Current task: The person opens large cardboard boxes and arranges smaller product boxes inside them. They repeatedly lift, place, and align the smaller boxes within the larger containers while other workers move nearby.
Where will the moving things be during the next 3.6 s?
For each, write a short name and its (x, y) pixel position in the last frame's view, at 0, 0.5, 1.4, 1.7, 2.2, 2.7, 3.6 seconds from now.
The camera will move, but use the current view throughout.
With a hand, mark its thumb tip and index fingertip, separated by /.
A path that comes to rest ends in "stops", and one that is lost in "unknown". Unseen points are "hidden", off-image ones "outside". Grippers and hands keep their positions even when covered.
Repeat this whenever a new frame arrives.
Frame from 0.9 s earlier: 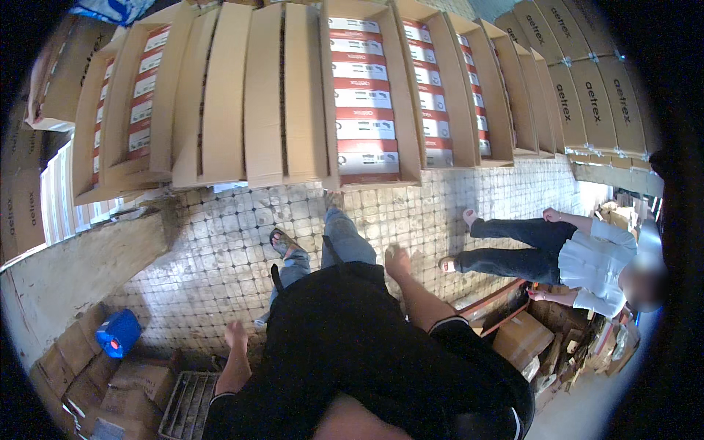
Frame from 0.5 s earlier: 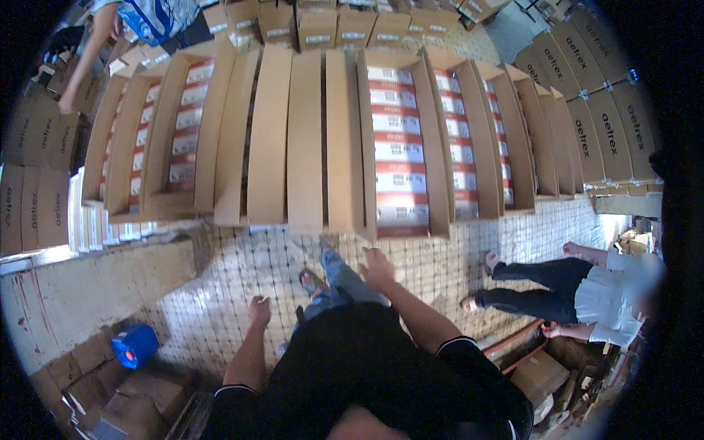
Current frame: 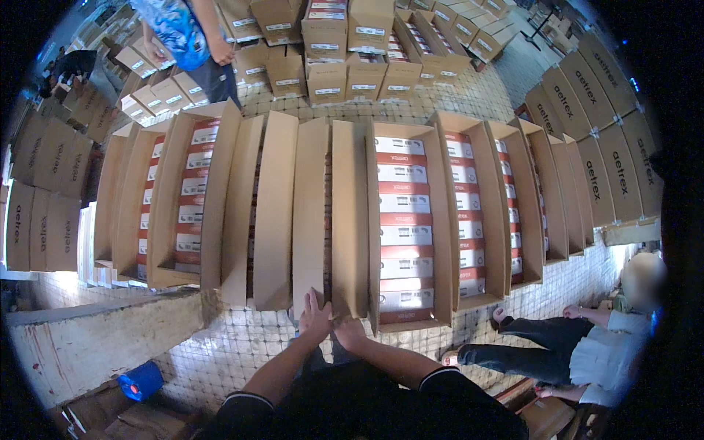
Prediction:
large cardboard carton of red-and-white shoe boxes: (329, 217) (324, 215) (335, 199) (339, 185) (341, 191) (338, 221) (330, 236)
left hand: (332, 323)/(328, 301) (305, 320)/(294, 311) (274, 214)/(267, 220) (271, 168)/(264, 172) (271, 167)/(266, 173) (300, 318)/(295, 319) (296, 340)/(299, 317)
right hand: (338, 330)/(336, 327) (329, 310)/(341, 292) (385, 216)/(385, 209) (391, 169)/(388, 164) (391, 168)/(387, 160) (358, 326)/(362, 322) (337, 350)/(344, 336)

